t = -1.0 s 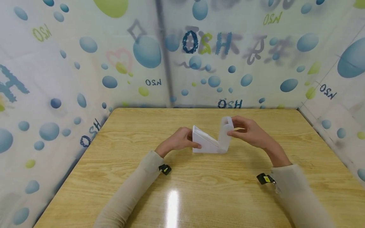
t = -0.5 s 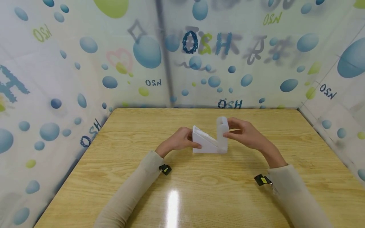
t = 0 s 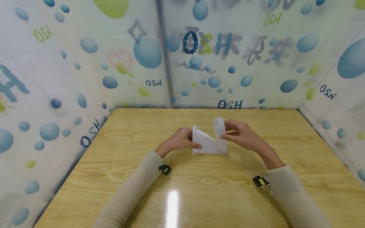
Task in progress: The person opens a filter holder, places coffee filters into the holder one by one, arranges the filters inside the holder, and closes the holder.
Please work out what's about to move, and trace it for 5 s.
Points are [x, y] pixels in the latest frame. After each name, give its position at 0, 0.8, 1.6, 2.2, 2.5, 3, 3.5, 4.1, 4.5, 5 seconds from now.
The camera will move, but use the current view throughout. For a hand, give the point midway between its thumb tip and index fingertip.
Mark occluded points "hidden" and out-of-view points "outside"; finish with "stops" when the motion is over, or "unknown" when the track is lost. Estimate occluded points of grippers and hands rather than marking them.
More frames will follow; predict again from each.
right hand: [216, 131] [214, 133] [213, 135] [212, 137] [211, 138] [210, 140] [210, 141] stops

